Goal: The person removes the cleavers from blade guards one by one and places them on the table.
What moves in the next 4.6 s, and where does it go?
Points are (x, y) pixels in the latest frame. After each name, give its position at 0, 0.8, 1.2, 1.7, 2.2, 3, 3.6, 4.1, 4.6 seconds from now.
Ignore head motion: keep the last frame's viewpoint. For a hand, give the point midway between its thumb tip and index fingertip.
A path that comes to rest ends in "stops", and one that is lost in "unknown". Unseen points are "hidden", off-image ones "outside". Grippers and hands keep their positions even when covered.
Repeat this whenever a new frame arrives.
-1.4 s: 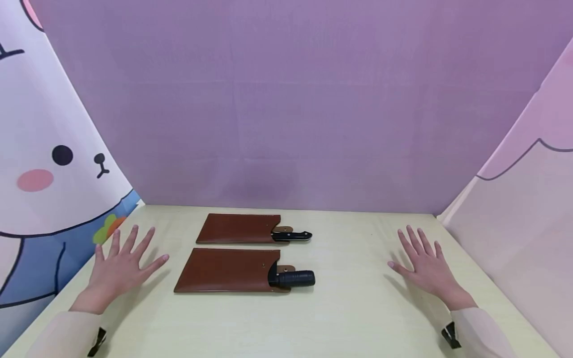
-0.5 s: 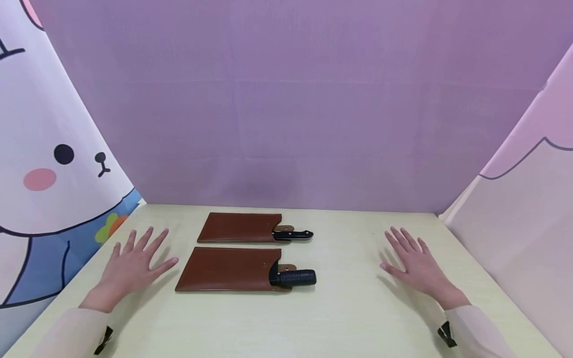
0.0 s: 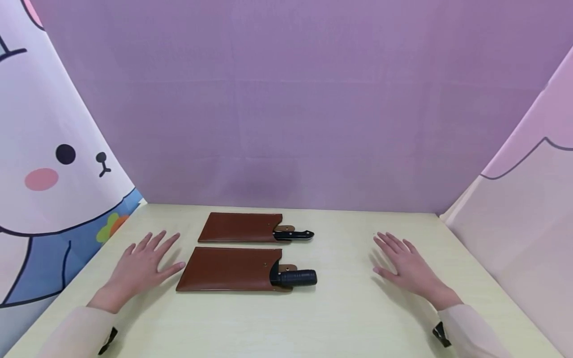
left hand: (179, 251) (196, 260) (206, 263) (219, 267) (231, 269) (239, 270) stops
right hand: (374, 254) (354, 263) (343, 267) (326, 272) (308, 278) (288, 278) (287, 282) stops

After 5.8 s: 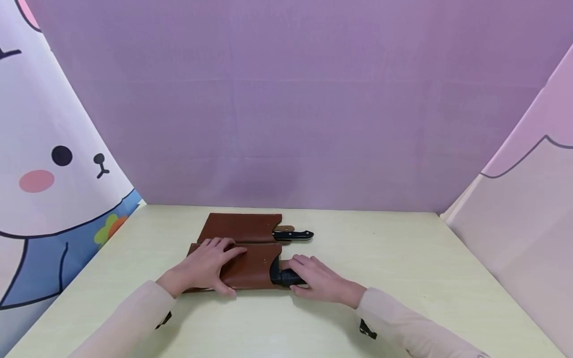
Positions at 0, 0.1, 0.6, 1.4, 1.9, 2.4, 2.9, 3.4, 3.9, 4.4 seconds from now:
right hand: (285, 280) (285, 279) (287, 279) (290, 280) (291, 279) (293, 280) (297, 283) (298, 282) (300, 282) (304, 283)

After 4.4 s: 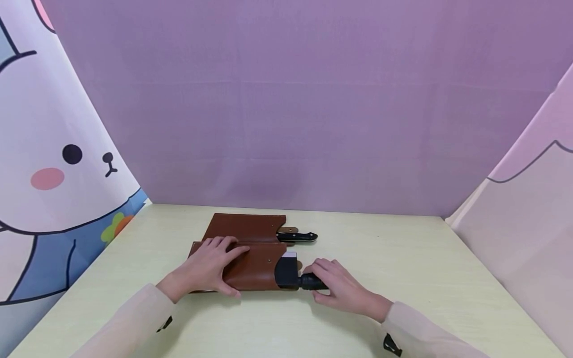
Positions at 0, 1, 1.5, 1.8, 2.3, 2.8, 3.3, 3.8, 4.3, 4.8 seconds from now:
brown leather blade guard: (240, 268) (237, 268) (236, 268) (235, 268) (235, 269) (233, 271) (230, 271) (229, 271) stops
black-bladed cleaver: (293, 275) (296, 273) (297, 273) (299, 273) (301, 274) (303, 275) (304, 276) (306, 275) stops
left hand: (243, 272) (240, 271) (239, 271) (238, 271) (238, 272) (236, 274) (234, 275) stops
right hand: (308, 284) (316, 284) (318, 284) (321, 285) (327, 286) (332, 287) (335, 288) (340, 289) (344, 290) (348, 290)

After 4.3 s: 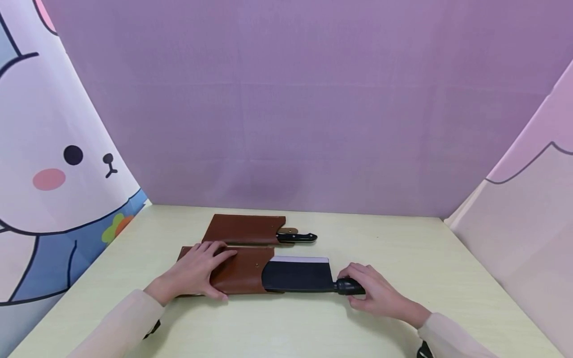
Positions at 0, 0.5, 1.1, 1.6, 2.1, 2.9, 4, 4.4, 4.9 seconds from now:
black-bladed cleaver: (307, 276) (309, 278) (312, 278) (316, 278) (322, 277) (339, 276) (352, 280) stops
right hand: (343, 290) (347, 290) (353, 291) (358, 291) (364, 289) (382, 292) (396, 296) stops

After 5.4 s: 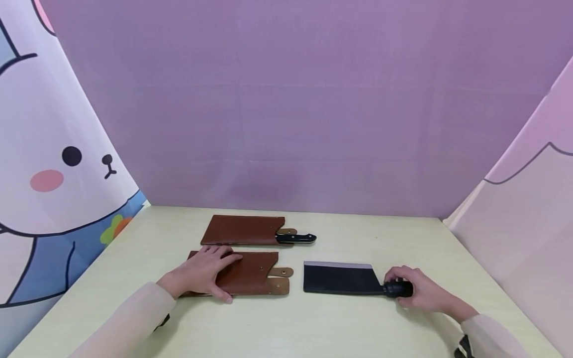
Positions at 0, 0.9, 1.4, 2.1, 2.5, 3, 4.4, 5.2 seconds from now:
left hand: (235, 278) (235, 277) (239, 263) (242, 249) (244, 241) (247, 234) stops
right hand: (391, 293) (388, 287) (373, 271) (336, 257) (319, 249) (307, 238) (294, 239) (290, 240)

